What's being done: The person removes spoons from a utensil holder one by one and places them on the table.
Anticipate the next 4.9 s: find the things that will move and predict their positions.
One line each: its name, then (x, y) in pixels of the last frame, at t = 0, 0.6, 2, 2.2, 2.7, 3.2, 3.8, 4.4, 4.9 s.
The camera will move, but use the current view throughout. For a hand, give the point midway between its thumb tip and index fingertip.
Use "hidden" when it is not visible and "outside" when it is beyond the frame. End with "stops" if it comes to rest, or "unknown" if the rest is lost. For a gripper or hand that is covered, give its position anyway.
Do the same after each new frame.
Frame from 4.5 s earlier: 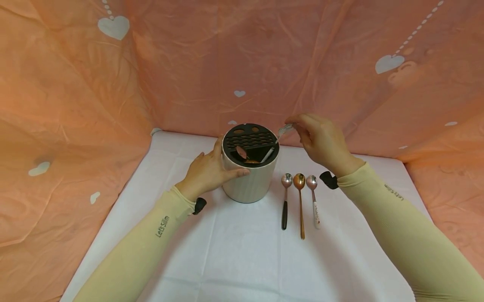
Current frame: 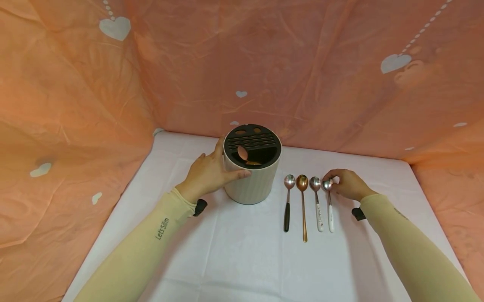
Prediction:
gold spoon with dark green handle: (253, 163) (253, 163) (253, 163) (253, 163) (253, 163) (253, 163) (253, 160) (262, 153) (269, 147)
right hand: (325, 185) (325, 186) (316, 171) (307, 171) (276, 167) (255, 173) (260, 166) (273, 154) (268, 152)

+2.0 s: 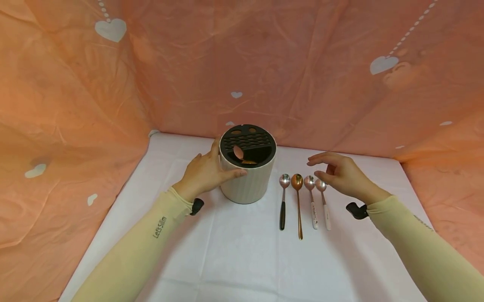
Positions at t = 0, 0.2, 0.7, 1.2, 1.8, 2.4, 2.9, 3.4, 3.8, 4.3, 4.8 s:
gold spoon with dark green handle: (249, 162) (249, 162) (249, 162) (249, 162) (249, 159) (257, 152) (264, 147) (265, 144) (275, 136) (291, 132) (304, 148)
right hand: (310, 170) (301, 169) (271, 166) (251, 171) (256, 165) (268, 154) (263, 151) (266, 141) (282, 121) (304, 108) (309, 126)

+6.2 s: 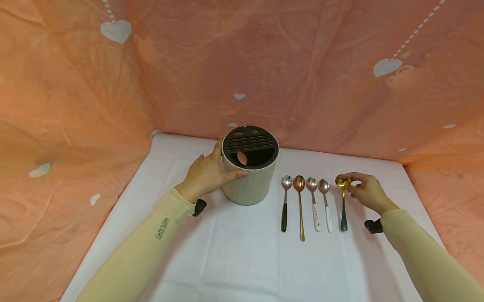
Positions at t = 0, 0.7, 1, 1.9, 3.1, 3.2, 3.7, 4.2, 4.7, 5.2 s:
gold spoon with dark green handle: (343, 203) (340, 205) (338, 204) (339, 205) (344, 220) stops
all-silver long spoon: (242, 159) (242, 159) (242, 159) (242, 159) (242, 159) (242, 159) (242, 159) (242, 160) (257, 154) (271, 149)
right hand: (339, 183) (337, 185) (334, 186) (335, 188) (307, 156) (298, 153) (247, 154) (242, 158) (257, 156) (268, 148)

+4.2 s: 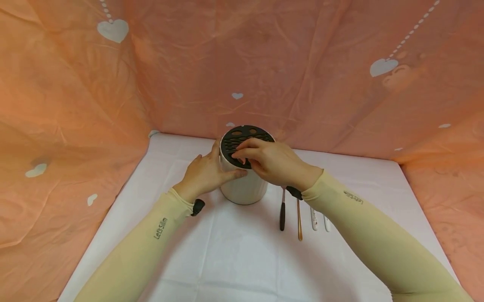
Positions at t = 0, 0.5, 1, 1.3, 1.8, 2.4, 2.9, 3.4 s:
all-silver long spoon: (240, 159) (256, 154) (270, 149) (272, 149) (273, 149) (274, 147) (285, 138) (311, 143)
right hand: (241, 158) (255, 155) (266, 148) (269, 147) (274, 146) (278, 134) (300, 117) (329, 118)

